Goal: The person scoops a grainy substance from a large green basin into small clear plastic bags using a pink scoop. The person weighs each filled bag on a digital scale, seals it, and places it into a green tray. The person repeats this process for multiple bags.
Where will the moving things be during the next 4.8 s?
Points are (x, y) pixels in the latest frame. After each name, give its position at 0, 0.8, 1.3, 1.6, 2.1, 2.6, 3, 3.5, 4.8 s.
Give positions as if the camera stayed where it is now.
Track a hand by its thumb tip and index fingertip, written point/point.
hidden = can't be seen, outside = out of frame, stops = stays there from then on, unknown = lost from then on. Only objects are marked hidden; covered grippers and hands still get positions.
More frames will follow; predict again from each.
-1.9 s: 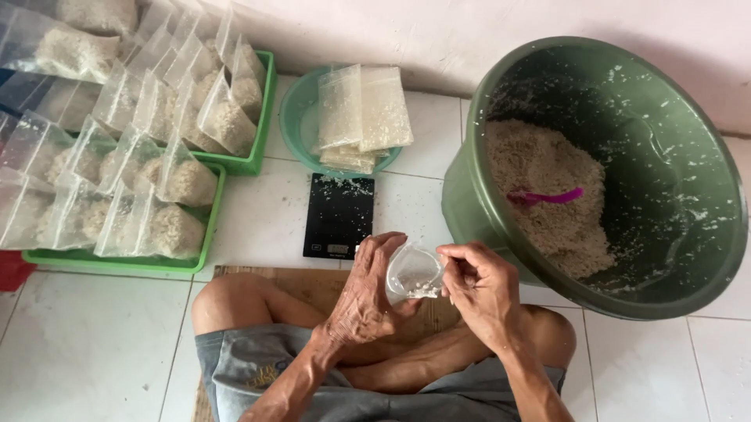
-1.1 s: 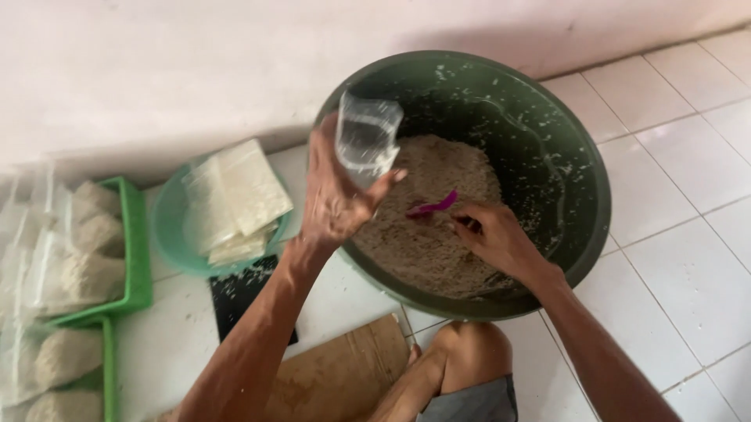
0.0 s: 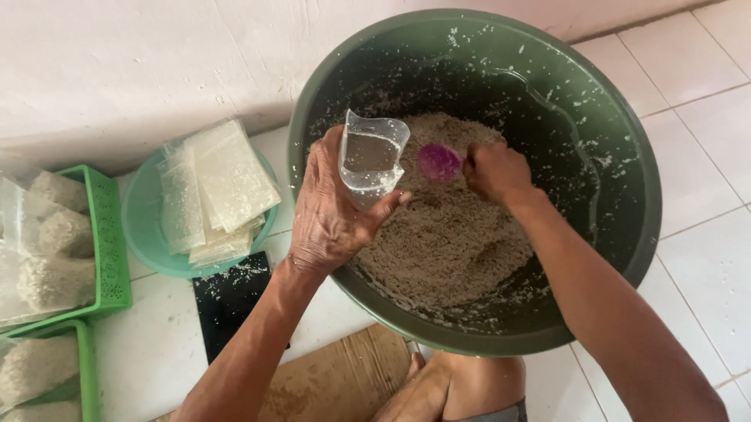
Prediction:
small clear plastic bag: (372, 161) (381, 160) (400, 170) (400, 168) (392, 171) (392, 165) (391, 166) (393, 163) (388, 172)
pink plastic scoop: (442, 162) (440, 185) (472, 116) (411, 157) (421, 142) (481, 148) (446, 197) (420, 225) (386, 162)
left hand: (410, 197)/(345, 125) (416, 203)/(350, 121) (422, 215)/(365, 132) (418, 212)/(365, 136) (416, 208)/(364, 141) (409, 207)/(362, 142) (410, 204)/(360, 143) (412, 203)/(364, 142) (413, 207)/(366, 147)
right hand: (469, 168)/(475, 170) (454, 185)/(460, 187) (542, 109)/(538, 116) (454, 142)/(462, 162) (475, 149)/(481, 136) (527, 158)/(531, 163) (476, 189)/(484, 194) (421, 228)/(432, 229) (430, 164)/(405, 125)

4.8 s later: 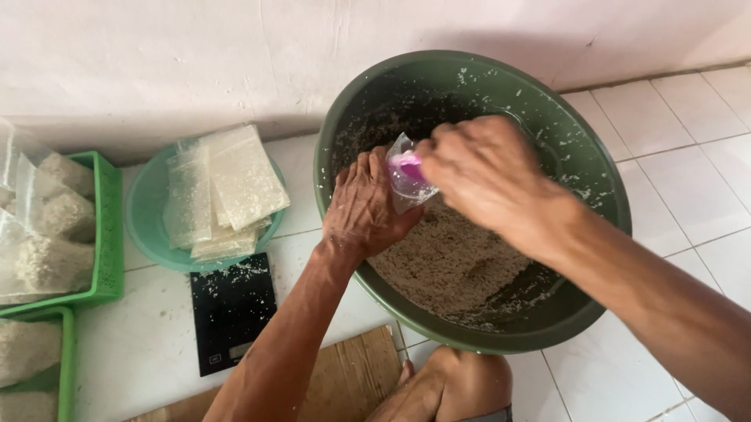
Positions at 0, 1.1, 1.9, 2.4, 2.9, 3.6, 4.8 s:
pink plastic scoop: (411, 166) (458, 211) (458, 258) (501, 151) (414, 168) (499, 160) (453, 226)
right hand: (449, 172)/(430, 136) (494, 214)/(495, 219) (472, 247)/(473, 248) (566, 141)/(569, 159) (446, 162)/(456, 165) (535, 163)/(533, 173) (476, 224)/(483, 223)

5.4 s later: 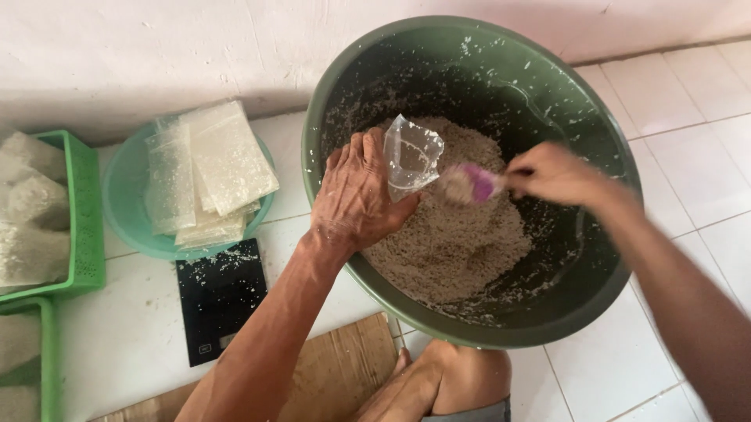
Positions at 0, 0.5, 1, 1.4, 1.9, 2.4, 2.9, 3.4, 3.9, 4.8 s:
small clear plastic bag: (411, 157) (408, 164) (406, 172) (410, 161) (409, 160) (410, 158) (414, 161) (404, 166) (411, 161) (428, 159)
pink plastic scoop: (473, 184) (456, 125) (423, 137) (488, 136) (440, 197) (437, 204) (499, 125) (405, 159) (457, 98) (417, 32)
left hand: (420, 199)/(380, 137) (419, 201)/(387, 129) (416, 197)/(384, 134) (417, 197)/(382, 130) (421, 200)/(382, 143) (426, 200)/(385, 142) (420, 203)/(384, 141) (425, 206)/(382, 151) (424, 200)/(375, 146) (451, 201)/(417, 139)
right hand: (510, 186)/(507, 196) (508, 112)/(514, 123) (485, 129)/(501, 143) (530, 139)/(525, 146) (466, 199)/(470, 199) (439, 206)/(445, 207) (568, 118)/(558, 119) (452, 165)/(448, 160) (493, 148)/(500, 151) (476, 119)/(470, 108)

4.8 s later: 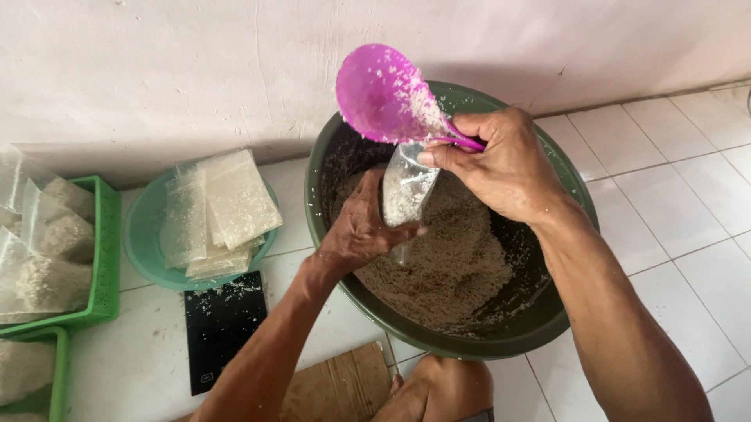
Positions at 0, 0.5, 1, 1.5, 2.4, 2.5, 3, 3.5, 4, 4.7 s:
small clear plastic bag: (406, 193) (397, 188) (406, 196) (402, 170) (412, 182) (414, 182) (411, 182) (400, 168) (408, 175) (400, 159)
pink plastic scoop: (392, 100) (383, 112) (386, 135) (470, 178) (440, 246) (456, 239) (514, 161) (420, 146) (480, 121) (439, 227)
left hand: (426, 227)/(397, 178) (428, 224)/(398, 164) (432, 223)/(401, 159) (405, 213)/(369, 165) (397, 218)/(385, 163) (405, 223)/(386, 162) (409, 223)/(359, 162) (406, 209)/(390, 166) (410, 213)/(387, 179) (417, 192)/(386, 154)
right hand: (441, 161)/(436, 153) (432, 172)/(424, 160) (447, 180)/(449, 183) (499, 197)/(493, 195) (446, 247)/(451, 226) (462, 235)/(475, 234) (583, 149)/(579, 165) (454, 123)/(488, 138) (536, 111)/(534, 108) (465, 227)/(465, 228)

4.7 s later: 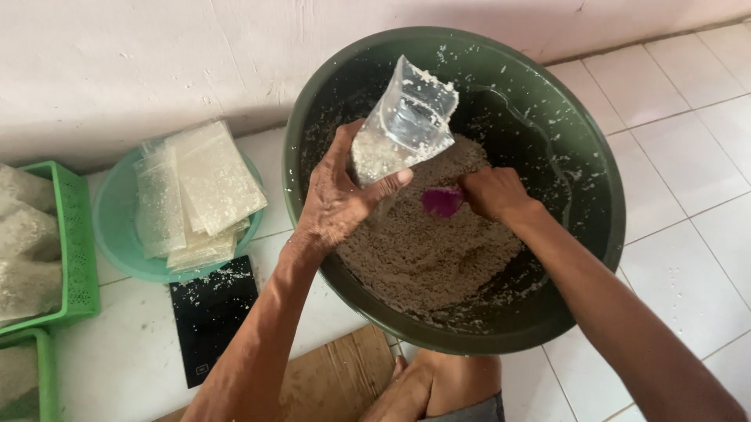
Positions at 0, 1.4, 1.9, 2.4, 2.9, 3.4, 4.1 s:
small clear plastic bag: (397, 131) (403, 146) (406, 145) (399, 137) (403, 133) (404, 134) (414, 159)
pink plastic scoop: (444, 200) (450, 115) (470, 95) (507, 135) (410, 241) (418, 241) (418, 241)
left hand: (419, 173)/(380, 125) (414, 190)/(379, 134) (413, 189)/(381, 137) (402, 186)/(388, 142) (420, 171)/(386, 129) (418, 176)/(386, 134) (424, 202)/(399, 139)
right hand: (472, 198)/(472, 199) (514, 93)/(507, 99) (543, 60)/(538, 88) (551, 143)/(540, 138) (412, 240)/(429, 239) (436, 215)/(432, 213) (438, 167)/(448, 161)

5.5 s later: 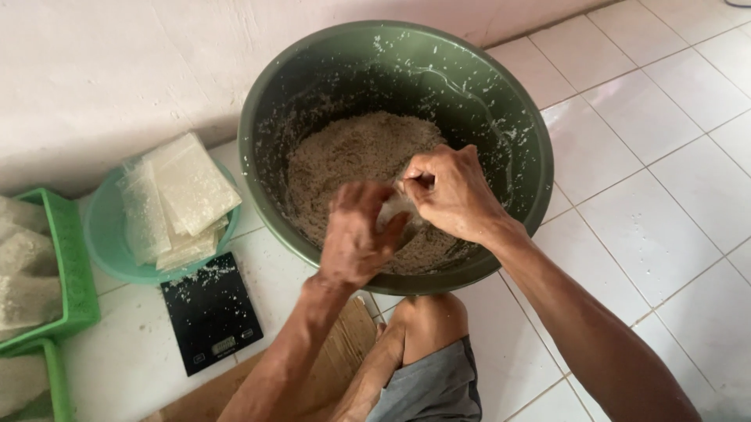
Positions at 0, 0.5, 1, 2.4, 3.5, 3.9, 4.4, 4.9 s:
small clear plastic bag: (397, 211) (401, 206) (383, 201) (398, 181) (395, 190) (406, 192) (407, 197) (413, 134)
left hand: (405, 216)/(397, 193) (391, 200)/(380, 214) (371, 191)/(365, 198) (431, 237)/(371, 144) (378, 204)/(346, 163) (385, 200)/(371, 166) (405, 217)/(377, 154) (423, 225)/(389, 162)
right hand: (406, 186)/(406, 189) (424, 184)/(421, 166) (413, 187)/(410, 189) (401, 152)/(399, 154) (415, 168)/(426, 169) (426, 177)/(437, 179) (429, 164)/(438, 169) (441, 57)/(459, 60)

